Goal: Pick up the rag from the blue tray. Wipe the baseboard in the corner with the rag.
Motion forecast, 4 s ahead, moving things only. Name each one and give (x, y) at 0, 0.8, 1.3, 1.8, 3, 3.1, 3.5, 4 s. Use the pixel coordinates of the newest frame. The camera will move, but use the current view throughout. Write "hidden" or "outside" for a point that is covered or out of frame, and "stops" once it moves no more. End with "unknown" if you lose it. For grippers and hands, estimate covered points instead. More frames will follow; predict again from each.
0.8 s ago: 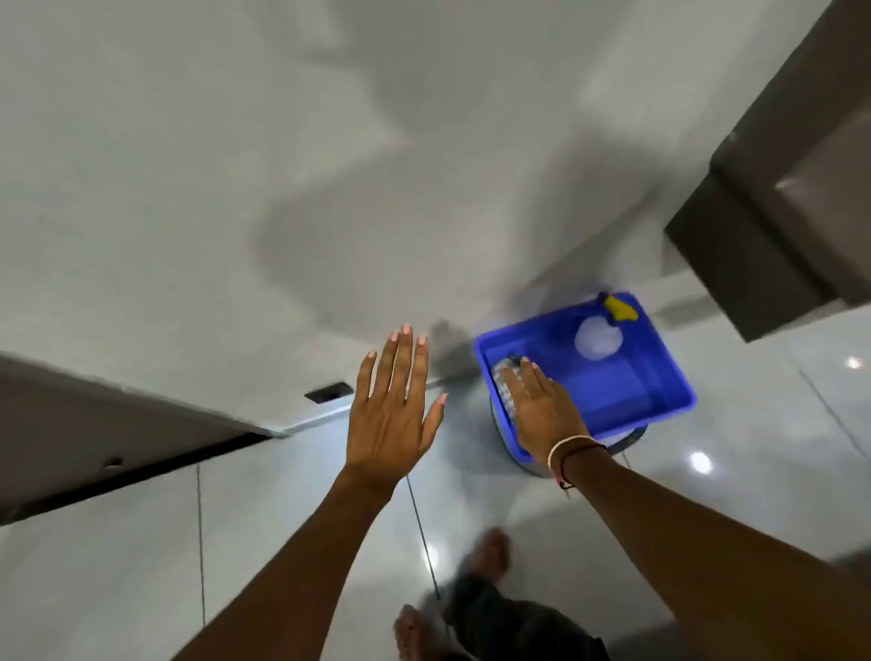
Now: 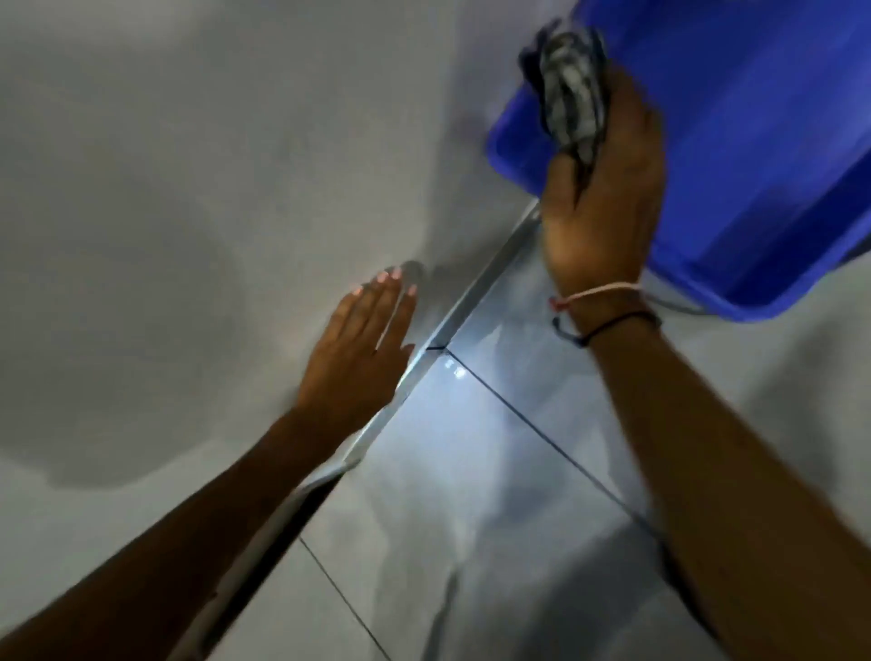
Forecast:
black and white checkered rag: (569, 89) (487, 267) (467, 312) (449, 340) (469, 312) (493, 281) (374, 434) (355, 461)

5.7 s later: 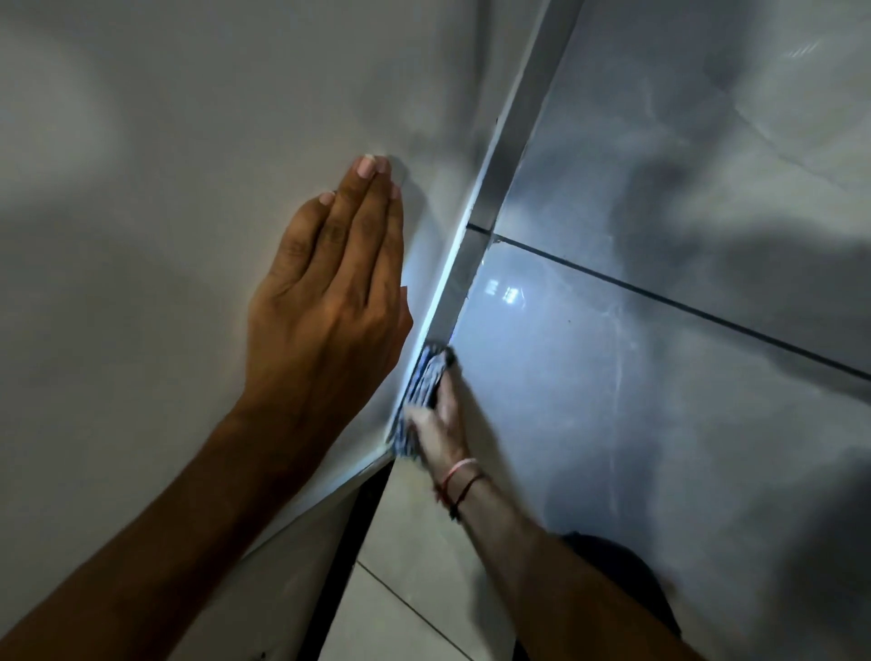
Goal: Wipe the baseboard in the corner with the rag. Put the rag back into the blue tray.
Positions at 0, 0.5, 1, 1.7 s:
black and white checkered rag: (421, 395) (419, 396) (418, 396) outside

